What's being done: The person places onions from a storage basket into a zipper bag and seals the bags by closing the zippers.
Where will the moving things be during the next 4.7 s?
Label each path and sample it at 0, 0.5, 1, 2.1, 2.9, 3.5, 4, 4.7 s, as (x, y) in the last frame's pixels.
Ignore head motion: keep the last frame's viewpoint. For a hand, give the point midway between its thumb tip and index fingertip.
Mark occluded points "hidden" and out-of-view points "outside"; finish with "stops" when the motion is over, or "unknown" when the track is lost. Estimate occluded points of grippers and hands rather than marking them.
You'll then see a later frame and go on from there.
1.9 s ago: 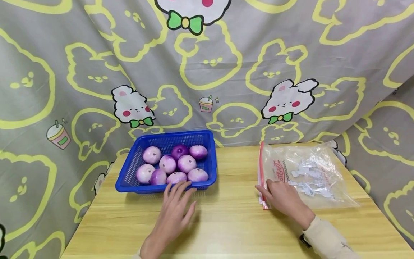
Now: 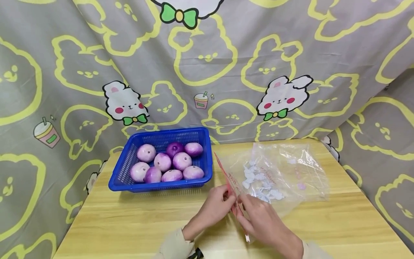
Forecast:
clear zipper bag with red zip: (260, 183) (255, 182) (251, 176) (238, 170) (247, 168) (256, 188) (248, 179) (249, 170)
left hand: (235, 199) (226, 191) (232, 184) (220, 175) (214, 184) (229, 190) (230, 188) (217, 183)
right hand: (239, 209) (246, 199) (251, 186) (257, 176) (279, 179) (258, 180) (256, 172) (262, 164)

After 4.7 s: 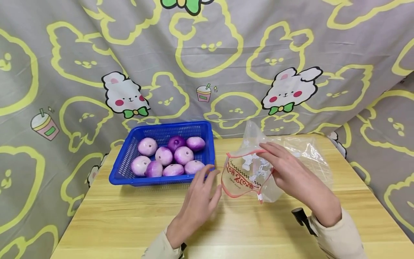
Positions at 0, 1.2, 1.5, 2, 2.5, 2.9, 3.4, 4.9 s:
clear zipper bag with red zip: (254, 167) (249, 170) (246, 167) (250, 163) (249, 159) (249, 158) (251, 157) (252, 158)
peeled purple onion: (193, 168) (198, 167) (198, 167) (198, 164) (197, 159) (202, 161) (224, 165) (245, 164)
left hand: (220, 179) (197, 164) (197, 164) (198, 161) (196, 158) (203, 161) (223, 170) (244, 180)
right hand: (268, 161) (254, 157) (258, 154) (258, 154) (257, 148) (260, 142) stops

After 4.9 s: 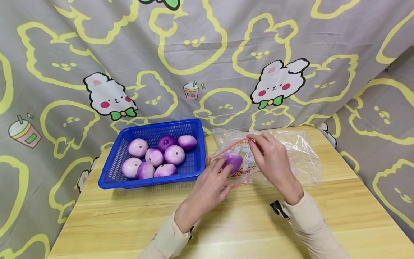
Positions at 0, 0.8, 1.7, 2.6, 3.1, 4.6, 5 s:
peeled purple onion: (232, 162) (247, 151) stops
left hand: (234, 177) (230, 185) (213, 177) (176, 159) (163, 164) (168, 164) (168, 161)
right hand: (250, 139) (261, 133) (258, 135) (258, 134) (259, 134) (253, 139) (255, 139)

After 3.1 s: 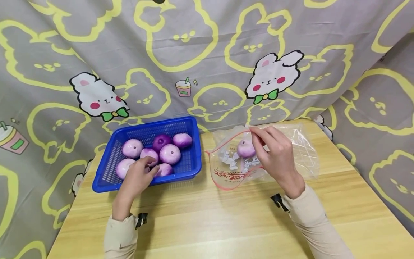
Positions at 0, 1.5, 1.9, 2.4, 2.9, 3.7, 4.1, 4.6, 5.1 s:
peeled purple onion: (164, 170) (163, 169) (163, 165) (169, 158) (178, 156) (224, 173) (228, 172) (230, 174) (225, 171)
left hand: (157, 165) (163, 164) (162, 162) (170, 156) (178, 155) (227, 176) (235, 177) (235, 178) (228, 178)
right hand: (254, 132) (248, 137) (249, 137) (249, 136) (248, 137) (245, 140) stops

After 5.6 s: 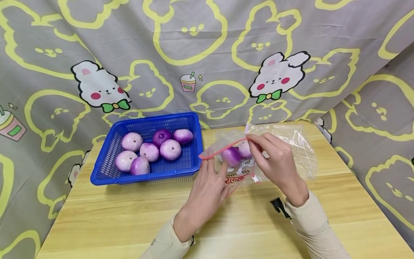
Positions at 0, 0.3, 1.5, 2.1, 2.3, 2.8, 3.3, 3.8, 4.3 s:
clear zipper bag with red zip: (236, 156) (236, 156) (239, 160) (238, 164) stops
left hand: (228, 176) (230, 175) (248, 194) (217, 164) (204, 155) (189, 151) (160, 160) (141, 158) (139, 161)

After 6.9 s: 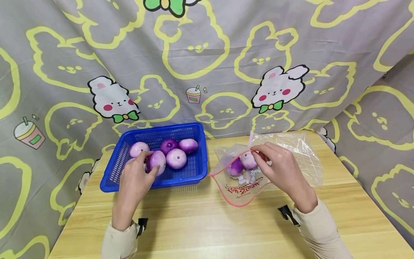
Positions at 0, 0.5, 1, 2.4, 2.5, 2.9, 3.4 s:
peeled purple onion: (156, 163) (161, 163) (168, 164) (220, 179) (225, 179) (235, 184) (235, 186)
left hand: (154, 161) (159, 161) (166, 162) (217, 179) (223, 179) (237, 187) (237, 189)

